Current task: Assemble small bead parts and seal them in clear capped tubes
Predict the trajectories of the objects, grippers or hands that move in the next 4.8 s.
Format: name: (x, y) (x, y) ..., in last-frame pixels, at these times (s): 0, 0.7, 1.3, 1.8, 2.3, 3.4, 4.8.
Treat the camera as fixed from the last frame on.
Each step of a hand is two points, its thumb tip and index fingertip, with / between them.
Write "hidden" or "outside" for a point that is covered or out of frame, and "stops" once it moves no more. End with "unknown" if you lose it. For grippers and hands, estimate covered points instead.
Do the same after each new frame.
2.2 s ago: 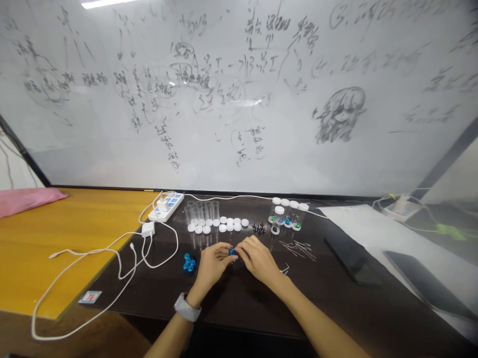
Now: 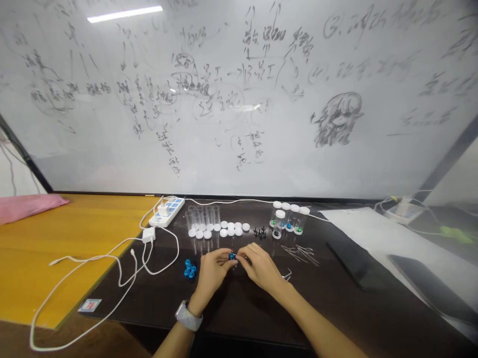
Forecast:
blue bead with metal pin: (232, 257) (233, 258) (231, 256) (228, 256) (228, 255) (224, 241) (229, 246)
small silver hex key: hidden hidden (235, 256) (234, 256) (236, 254) (248, 258) hidden
small black screw: hidden hidden hidden hidden hidden (248, 233) (235, 246)
left hand: (237, 261)/(234, 253) (237, 263)/(236, 254) (236, 261)/(231, 253) (235, 261)/(233, 252) (233, 257)/(231, 251) (227, 242)/(224, 239) (232, 249)/(227, 243)
right hand: (241, 256)/(238, 258) (238, 256)/(236, 259) (241, 254)/(239, 255) (240, 256)/(240, 260) (242, 253)/(243, 257) (248, 235)/(253, 237) (234, 248)/(236, 244)

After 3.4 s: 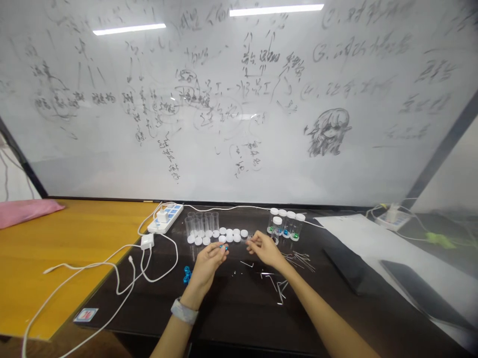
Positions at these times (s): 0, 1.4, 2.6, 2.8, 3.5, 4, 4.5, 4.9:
blue bead with metal pin: (224, 248) (229, 253) (229, 254) (229, 254) (230, 253) (231, 255) stops
small black screw: (247, 240) (235, 253) (233, 254) (233, 254) (236, 254) (237, 255) (237, 256) hidden
left hand: (227, 249)/(224, 245) (232, 255)/(226, 250) (232, 255)/(226, 252) (233, 256)/(227, 252) (233, 256)/(228, 251) (233, 256)/(229, 252) (235, 256)/(231, 253) (236, 259)/(232, 255)
right hand: (247, 242)/(252, 244) (234, 255)/(236, 250) (235, 254)/(239, 266) (236, 252)/(239, 266) (241, 254)/(237, 256) (240, 257)/(240, 260) (239, 259)/(238, 259) (240, 256)/(241, 263)

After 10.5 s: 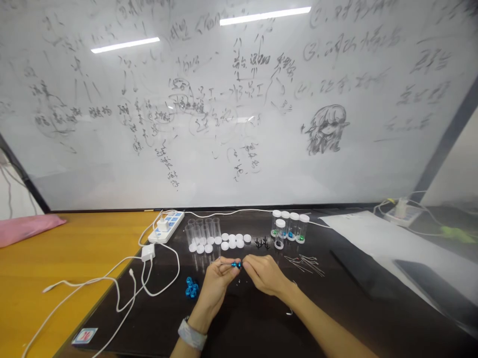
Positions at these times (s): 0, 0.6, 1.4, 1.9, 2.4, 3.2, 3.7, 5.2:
blue bead with metal pin: (236, 265) (236, 265) (236, 265) (236, 265) (235, 265) (237, 266) (237, 271) (248, 252)
left hand: (239, 268)/(234, 263) (239, 269)/(234, 263) (239, 269)/(234, 263) (239, 269)/(234, 263) (239, 269)/(234, 263) (240, 269)/(236, 263) (240, 268)/(240, 257) (238, 256)/(235, 247)
right hand: (246, 265)/(246, 269) (244, 268)/(244, 268) (244, 267)/(243, 267) (245, 268)/(243, 267) (245, 269)/(243, 266) (243, 269)/(242, 269) (245, 252)/(240, 255) (262, 236)/(261, 237)

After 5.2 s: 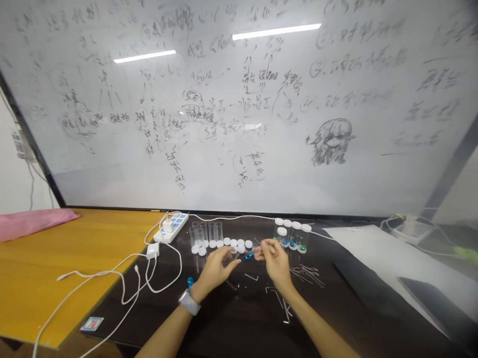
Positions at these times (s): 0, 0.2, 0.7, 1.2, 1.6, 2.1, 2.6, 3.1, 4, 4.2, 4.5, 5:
blue bead with metal pin: (249, 257) (245, 253) (232, 259) hidden hidden hidden hidden hidden hidden hidden hidden hidden
small silver hex key: (252, 276) (252, 276) (252, 276) (252, 276) (252, 276) (250, 276) (253, 254) (244, 257) (239, 257) hidden hidden hidden
white tube cap: (240, 249) (240, 249) (240, 249) (240, 249) (240, 249) (240, 249) (240, 249) (240, 249) (251, 254) (250, 255) (249, 256) (250, 260)
left hand: (239, 260)/(237, 250) (239, 264)/(239, 252) (235, 265)/(233, 252) (238, 269)/(238, 255) (239, 267)/(239, 252) (234, 262)/(236, 245) (235, 266)/(238, 253) (237, 268)/(240, 254) (234, 266)/(235, 254) stops
right hand: (263, 242)/(262, 243) (263, 242)/(263, 245) (248, 258)/(244, 257) (244, 266)/(235, 262) (251, 257)/(242, 253) (257, 280)/(257, 277) (261, 257)/(257, 261) (251, 253)/(250, 252) (253, 260)/(250, 249) (251, 260)/(247, 250) (249, 261)/(246, 250) (250, 263)/(245, 254)

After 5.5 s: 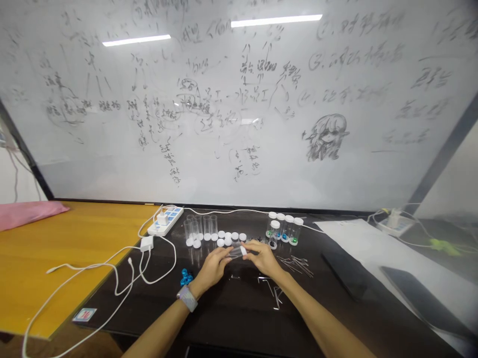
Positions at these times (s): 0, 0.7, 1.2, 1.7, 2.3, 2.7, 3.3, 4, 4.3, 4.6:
blue bead with metal pin: hidden (228, 258) (289, 246) (283, 244) stops
clear plastic tube: (235, 254) (238, 250) (292, 235) (285, 237) stops
white tube cap: (243, 251) (251, 239) (294, 220) (286, 226) stops
left hand: (230, 257)/(236, 248) (235, 256)/(232, 241) (197, 237)/(194, 238) (193, 275)/(190, 270) (200, 266)/(201, 265) (221, 241)/(221, 241) (241, 259)/(237, 253) (244, 263)/(241, 256) stops
right hand: (242, 253)/(238, 244) (246, 244)/(246, 235) (289, 224)/(292, 221) (286, 225)/(291, 219) (274, 246)/(274, 249) (288, 268)/(291, 269) (251, 239)/(247, 243) (248, 243)/(245, 244) stops

